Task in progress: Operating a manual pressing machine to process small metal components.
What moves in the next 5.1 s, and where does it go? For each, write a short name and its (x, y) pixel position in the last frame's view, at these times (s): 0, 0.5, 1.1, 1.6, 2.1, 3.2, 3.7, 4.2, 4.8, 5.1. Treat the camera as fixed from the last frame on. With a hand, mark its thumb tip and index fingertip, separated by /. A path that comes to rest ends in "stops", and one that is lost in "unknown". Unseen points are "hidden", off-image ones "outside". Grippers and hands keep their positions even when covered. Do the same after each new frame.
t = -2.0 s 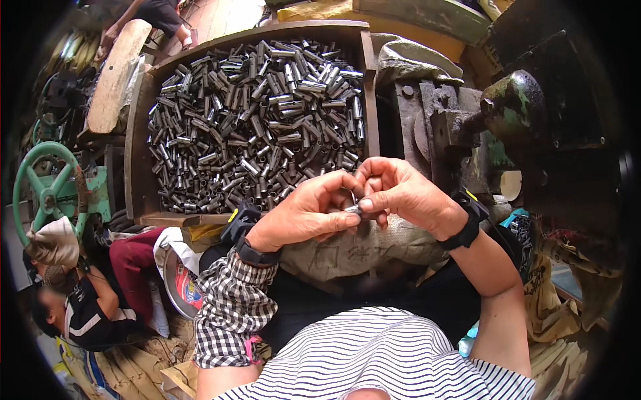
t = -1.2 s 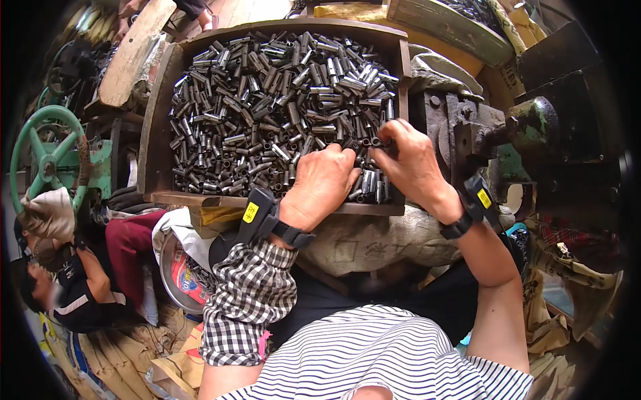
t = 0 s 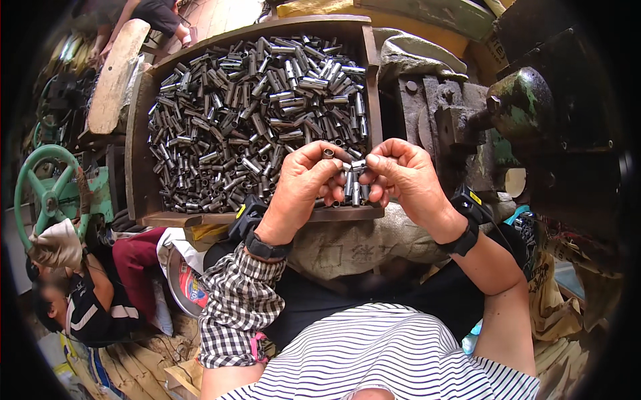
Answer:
bunch of dark metal tubes: (329, 154) (331, 155) (316, 160) (305, 164) hidden (327, 153) stops
left hand: (338, 163)/(347, 158) (344, 155)/(351, 156) (346, 186)/(359, 154) (313, 174)/(314, 163) (315, 181)/(309, 173) (337, 162)/(331, 155) (345, 162)/(345, 153) (341, 161)/(346, 156) stops
right hand: (376, 156)/(373, 159) (379, 153)/(377, 160) (361, 172)/(366, 176) (360, 193)/(354, 186) (362, 190)/(364, 178) (367, 173)/(368, 165) (374, 163)/(372, 161) (377, 157)/(374, 159) (376, 160)/(374, 158) (371, 167)/(374, 161)

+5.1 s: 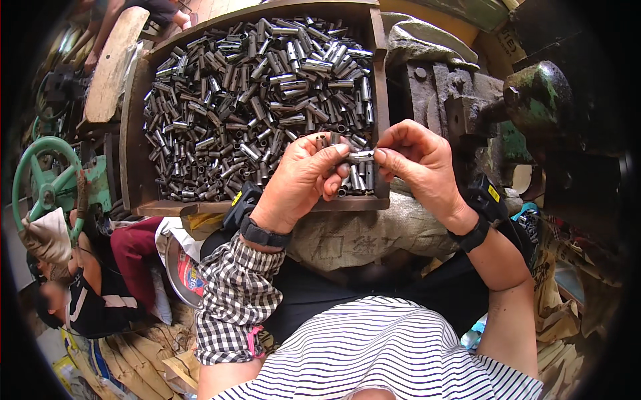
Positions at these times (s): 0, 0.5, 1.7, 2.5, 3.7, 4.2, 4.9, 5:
small steel sleeve: (362, 156) (359, 154) (347, 164) (342, 151) (352, 156) (246, 161) (435, 97) (434, 98)
bunch of dark metal tubes: (327, 140) (336, 141) (317, 154) (306, 141) (319, 145) (205, 176) (405, 88) (405, 88)
left hand: (345, 145)/(347, 145) (343, 145)/(344, 149) (341, 154)/(345, 156) (324, 137)/(324, 137) (346, 150)/(348, 149) (223, 167)/(227, 160) (425, 95)/(423, 94) (426, 97)/(424, 95)
right hand: (378, 154)/(381, 148) (375, 156)/(383, 152) (358, 157)/(363, 152) (366, 147)/(367, 150) (366, 151)/(371, 166) (572, 286)/(583, 271) (610, 240)/(615, 226) unknown

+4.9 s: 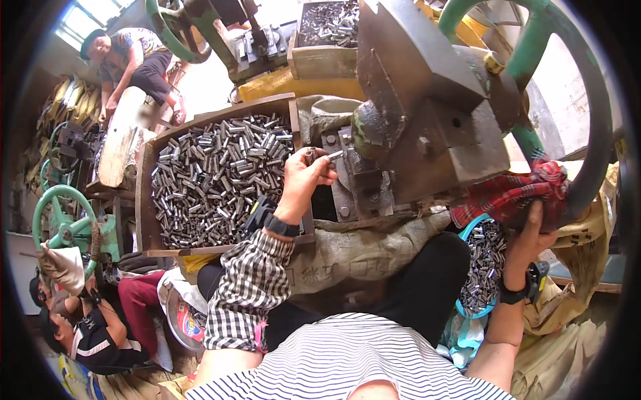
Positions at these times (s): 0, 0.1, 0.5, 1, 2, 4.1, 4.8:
green press handwheel wrapped with red plaid cloth: (528, 102) (525, 93) (547, 106) (542, 110) (546, 104) hidden hidden
small steel sleeve: (335, 155) (337, 155) (349, 167) (347, 166) (347, 167) hidden hidden
bunch of dark metal tubes: (312, 155) (314, 155) (325, 162) (328, 160) (332, 163) hidden hidden
left hand: (326, 156)/(328, 155) (329, 157)/(330, 155) (338, 168)/(339, 166) (343, 164)/(343, 163) (343, 167)/(346, 161) (259, 222)/(258, 212) (267, 214)/(268, 212)
right hand: (536, 202)/(546, 188) (546, 197)/(555, 182) (582, 146)/(591, 115) (576, 163)/(583, 133) (584, 160)/(591, 122) unknown

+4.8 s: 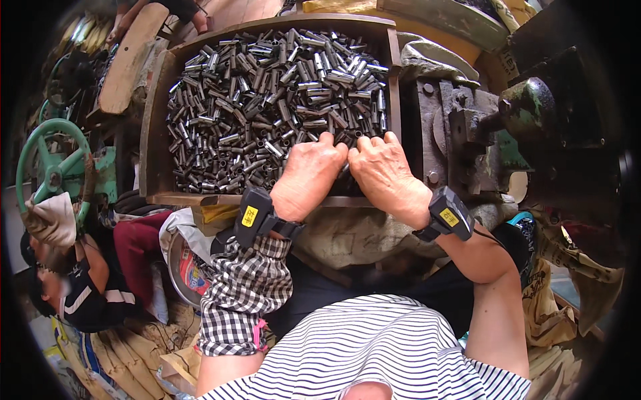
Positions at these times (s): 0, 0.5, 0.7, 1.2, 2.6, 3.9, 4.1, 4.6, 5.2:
small steel sleeve: hidden (389, 150) (383, 160) (379, 157) (380, 160) hidden hidden hidden hidden
small steel sleeve: hidden hidden hidden hidden hidden (338, 77) (339, 82) (380, 170) (370, 173)
left hand: (331, 161)/(333, 158) (350, 154)/(349, 141) (361, 158)/(360, 153) (363, 159)/(367, 151) (367, 163)/(371, 155) (298, 143)/(304, 129) (315, 157)/(315, 151) (329, 163)/(320, 157) (329, 165)/(328, 164)
right hand: (364, 165)/(364, 162) (390, 151)/(387, 145) (394, 152)/(390, 149) (395, 154)/(393, 148) (397, 148)/(397, 162) (346, 86)/(355, 81) (348, 88)/(353, 80) (388, 175)/(391, 165) (375, 181)/(379, 175)

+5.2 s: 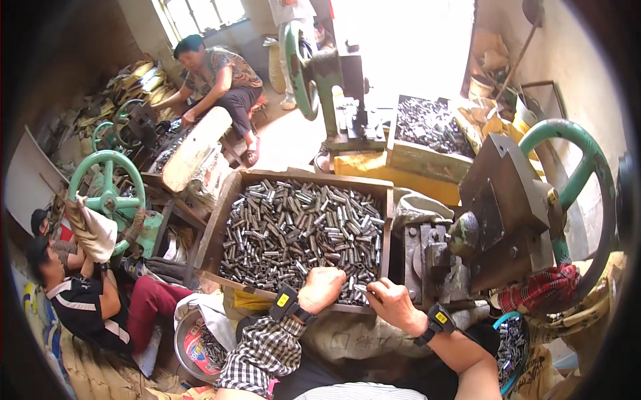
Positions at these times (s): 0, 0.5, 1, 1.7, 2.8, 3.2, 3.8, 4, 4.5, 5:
small steel sleeve: (366, 290) (372, 285) (376, 281) (374, 280) (370, 276) hidden hidden hidden hidden hidden
small steel sleeve: hidden hidden hidden hidden hidden hidden (368, 288) (374, 288) (362, 280) (354, 281)
bunch of dark metal tubes: hidden hidden hidden (355, 273) (327, 261) (317, 257) (330, 266) (334, 269) (345, 276) (336, 273)
left hand: (338, 284)/(337, 284) (357, 277)/(355, 279) (359, 276)/(362, 275) (361, 277)/(365, 276) (359, 288)/(367, 270) (323, 260)/(326, 256) (343, 291)/(337, 284) (347, 287)/(344, 281) (353, 279)/(354, 278) (343, 278)/(345, 275)
right hand: (369, 296)/(372, 291) (378, 287)/(378, 285) (381, 282)/(384, 280) (386, 274)/(384, 280) (378, 274)/(378, 279) (352, 257)/(359, 252) (372, 291)/(374, 286) (376, 293)/(381, 286) (368, 285)/(374, 280) (361, 286)/(362, 282)

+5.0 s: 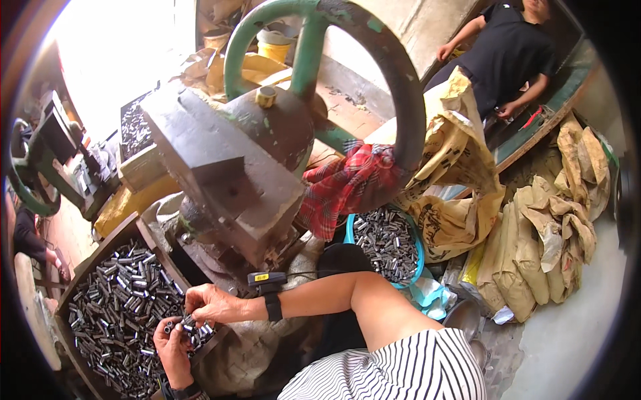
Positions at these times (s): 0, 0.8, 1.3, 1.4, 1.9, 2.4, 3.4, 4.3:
small steel sleeve: (186, 320) (196, 308) (196, 306) (196, 307) (195, 306) (196, 308) (196, 309) (195, 315)
bunch of dark metal tubes: (169, 327) (180, 317) (180, 317) (178, 318) (177, 316) (177, 317) (177, 315) (178, 321)
left hand: (177, 327)/(177, 321) (189, 313)/(190, 307) (190, 314)/(191, 308) (189, 314)/(189, 308) (189, 313)/(188, 306) (186, 314)/(188, 308) (185, 311)/(189, 310) (191, 316)/(190, 317)
right hand: (194, 320)/(192, 315) (200, 300)/(200, 295) (200, 299)/(200, 293) (201, 296)/(201, 291) (200, 296)/(200, 290) (200, 296)/(200, 293) (199, 304)/(199, 299) (200, 313)/(198, 307)

